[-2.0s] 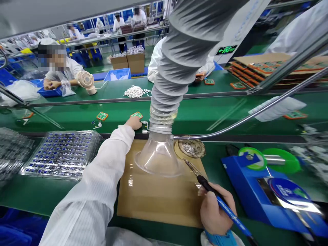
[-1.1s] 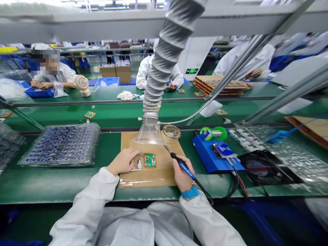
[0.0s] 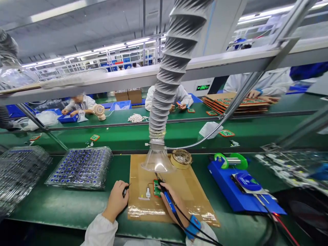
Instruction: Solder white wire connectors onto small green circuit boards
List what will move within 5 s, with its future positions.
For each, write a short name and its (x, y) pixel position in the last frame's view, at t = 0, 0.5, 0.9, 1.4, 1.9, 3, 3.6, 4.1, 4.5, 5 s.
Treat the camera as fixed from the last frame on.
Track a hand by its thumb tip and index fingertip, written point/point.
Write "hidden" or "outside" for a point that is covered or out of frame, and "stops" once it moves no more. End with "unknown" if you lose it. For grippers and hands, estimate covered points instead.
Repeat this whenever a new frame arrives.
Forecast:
blue soldering iron: (169, 199) (169, 197) (170, 194) (171, 194) (171, 194) (185, 199) (183, 203) stops
green circuit board with white connector: (157, 186) (156, 183) (156, 180) (156, 179) (155, 178) (160, 180) (160, 179) (160, 178) stops
left hand: (127, 189)/(130, 188) (150, 186)/(149, 189) (156, 189)/(155, 191) (155, 186)/(154, 190) (154, 186)/(154, 189) (152, 184)/(153, 188) stops

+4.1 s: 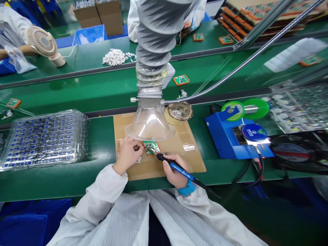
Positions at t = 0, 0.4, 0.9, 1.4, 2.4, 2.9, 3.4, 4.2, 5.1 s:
blue soldering iron: (176, 167) (178, 166) (177, 165) (179, 165) (208, 159) (200, 164) (201, 164) (196, 166) (161, 161)
green circuit board with white connector: (151, 148) (152, 147) (152, 147) (152, 147) (124, 123) (45, 100) stops
green circuit board with white connector: (181, 80) (181, 80) (181, 80) (181, 80) hidden hidden hidden (122, 161) (142, 154)
left hand: (141, 147)/(141, 151) (141, 147)/(141, 151) (141, 147)/(141, 151) (141, 147)/(141, 151) (112, 121)/(113, 123) unknown
right hand: (164, 160)/(163, 159) (164, 159)/(164, 158) (164, 159)/(164, 158) (167, 159)/(166, 157) (196, 148)/(199, 143) (188, 154)/(190, 150) (187, 155)/(189, 150) (182, 158)/(184, 153) (151, 157)/(153, 146)

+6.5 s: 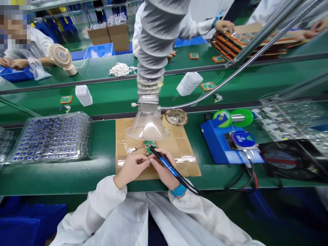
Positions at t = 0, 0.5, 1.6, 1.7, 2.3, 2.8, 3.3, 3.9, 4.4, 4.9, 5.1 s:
blue soldering iron: (167, 164) (168, 162) (175, 164) (174, 163) (175, 165) (193, 163) (199, 154) (198, 161) stops
green circuit board with white connector: (150, 147) (155, 145) (153, 142) (153, 142) (154, 142) (153, 142) (156, 143) (68, 108) stops
green circuit board with white connector: (208, 86) (208, 86) (208, 86) (208, 86) (208, 86) (208, 86) (208, 86) (208, 86) (177, 102) (145, 117) (133, 124)
left hand: (151, 161)/(151, 165) (147, 154)/(148, 157) (142, 148)/(141, 153) (142, 148)/(141, 153) (142, 148)/(141, 153) (141, 148)/(141, 153) (140, 150)/(139, 152) (110, 104)/(108, 101) unknown
right hand: (151, 159)/(155, 151) (153, 154)/(157, 149) (162, 157)/(162, 156) (162, 157)/(162, 156) (162, 158)/(162, 157) (179, 155)/(178, 153) (185, 144)/(189, 137) (185, 150)/(187, 146) stops

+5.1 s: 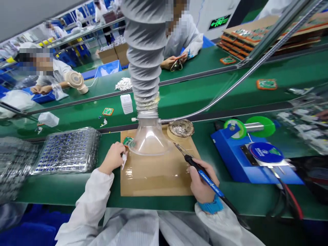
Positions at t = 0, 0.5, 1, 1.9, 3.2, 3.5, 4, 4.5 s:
blue soldering iron: (206, 177) (164, 185) (158, 183) (168, 187) (170, 188) (174, 181) (181, 186) (178, 187)
green circuit board with white connector: (128, 142) (136, 173) (129, 177) (138, 175) (144, 172) (145, 170) (148, 165) (149, 164)
left hand: (126, 153)/(124, 157) (108, 173)/(115, 171) (67, 148)/(66, 150) (145, 180)/(145, 182) (151, 182)/(152, 185) (146, 169)/(146, 173) (144, 163)/(144, 168) (144, 163)/(144, 168)
right hand: (189, 166)/(191, 162) (153, 179)/(155, 167) (149, 179)/(150, 166) (155, 178)/(156, 170) (152, 179)/(156, 174) (157, 172)/(161, 167) (165, 177)/(165, 175) (164, 177)/(164, 176)

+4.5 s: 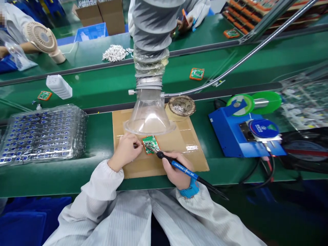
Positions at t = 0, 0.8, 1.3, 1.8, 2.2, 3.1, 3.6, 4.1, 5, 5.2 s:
blue soldering iron: (179, 167) (179, 166) (179, 167) (179, 168) (212, 156) (207, 156) (208, 157) (205, 156) (162, 158) (162, 158)
green circuit board with white connector: (151, 144) (151, 145) (151, 144) (151, 144) (151, 144) (131, 141) (95, 88) stops
green circuit board with white connector: (197, 74) (197, 74) (197, 74) (197, 74) (197, 74) (197, 74) (197, 74) (169, 111) (137, 153) (137, 154)
left hand: (140, 145)/(140, 150) (140, 145)/(140, 150) (140, 145)/(140, 150) (140, 145)/(139, 150) (140, 145)/(140, 150) (124, 132)/(120, 134) unknown
right hand: (164, 157)/(163, 157) (163, 157)/(163, 156) (163, 158)/(163, 157) (163, 159)/(164, 157) (195, 146)/(194, 144) (191, 144)/(193, 137) (191, 145)/(194, 138) (189, 148)/(192, 141) (152, 153)/(151, 142) (153, 153)/(151, 142)

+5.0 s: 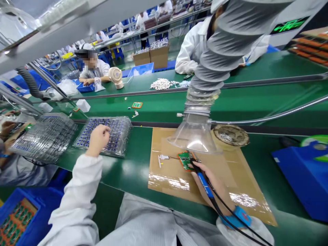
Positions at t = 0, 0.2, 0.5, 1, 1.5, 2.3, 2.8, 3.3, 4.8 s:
blue soldering iron: (204, 182) (204, 181) (204, 180) (206, 182) (211, 183) (216, 184) (245, 196) (232, 191) (230, 192)
green circuit board with white connector: (186, 161) (186, 161) (186, 162) (187, 161) (191, 163) (194, 160) stops
small blue component: hidden hidden hidden (102, 122) (159, 158) hidden hidden hidden hidden
left hand: (107, 133)/(111, 133) (102, 126)/(104, 125) (104, 125)/(104, 125) (104, 125)/(102, 126) (158, 154)/(153, 156) (187, 168)/(186, 173) (179, 160)/(178, 165) (179, 160)/(178, 163) (179, 158)/(177, 160)
right hand: (192, 173)/(192, 161) (192, 173)/(192, 162) (194, 173)/(194, 162) (196, 171)/(194, 161) (197, 172)/(197, 162) (195, 170)/(199, 165) (222, 181)/(218, 178) (209, 177)/(208, 175) (209, 178)/(209, 177)

